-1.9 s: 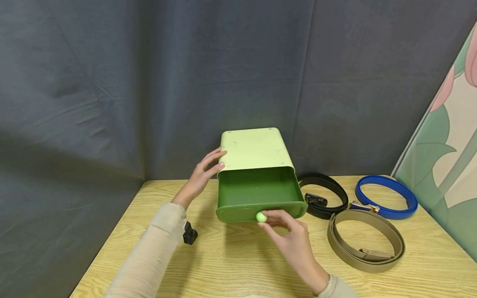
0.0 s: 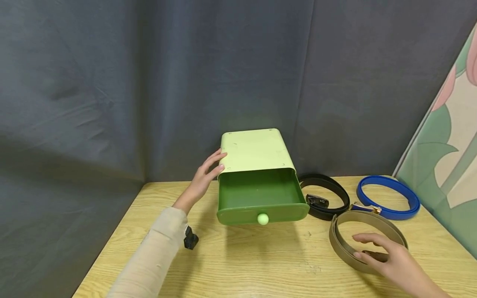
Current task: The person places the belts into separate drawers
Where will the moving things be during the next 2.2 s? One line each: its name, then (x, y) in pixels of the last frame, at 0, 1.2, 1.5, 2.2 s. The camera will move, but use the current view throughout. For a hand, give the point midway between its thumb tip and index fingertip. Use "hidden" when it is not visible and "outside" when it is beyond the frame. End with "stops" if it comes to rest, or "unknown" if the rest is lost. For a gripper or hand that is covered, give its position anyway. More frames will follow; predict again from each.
tan woven belt: (368, 240) (368, 240) (366, 236) (355, 220)
right hand: (360, 246) (362, 261) (366, 248) (369, 233)

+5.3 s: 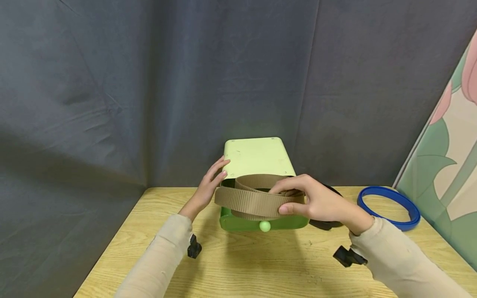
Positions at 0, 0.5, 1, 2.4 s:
right hand: (278, 205) (278, 201) (275, 202) (288, 196)

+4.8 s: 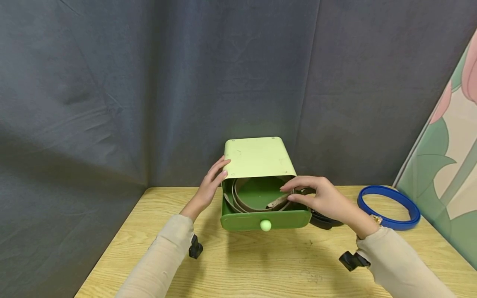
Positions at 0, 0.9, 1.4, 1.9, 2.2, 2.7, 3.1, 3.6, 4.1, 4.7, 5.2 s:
green top drawer: (265, 220) (265, 220) (266, 219) (264, 209) (263, 200) (261, 188) stops
right hand: (291, 194) (312, 210) (311, 209) (308, 198) (304, 191) (300, 181) (299, 177) (303, 184) (280, 203) (266, 207) (263, 206)

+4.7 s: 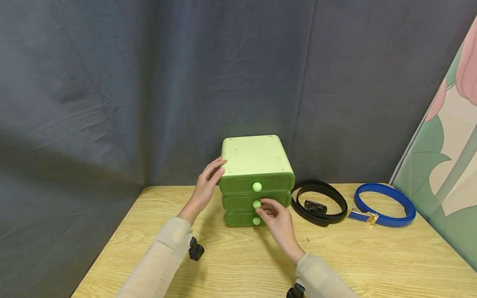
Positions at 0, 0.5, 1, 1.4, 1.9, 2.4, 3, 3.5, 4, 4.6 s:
green middle drawer: (256, 202) (256, 202) (256, 203) (256, 202) (256, 201) (257, 208) (260, 223) (261, 235) (262, 240) (263, 241)
right hand: (263, 205) (260, 203) (260, 206) (261, 205) (260, 205) (261, 212) (264, 229) (266, 242) (268, 248) (283, 247)

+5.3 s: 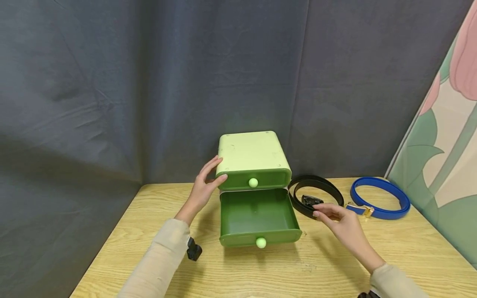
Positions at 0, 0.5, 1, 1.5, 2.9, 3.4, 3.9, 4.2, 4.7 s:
black leather belt: (316, 196) (316, 196) (315, 197) (316, 197) (320, 206) (321, 205) (319, 209) (315, 211) (294, 211)
right hand: (320, 210) (321, 199) (312, 202) (314, 207) (330, 205) (335, 207) (336, 215) (332, 218) (312, 219)

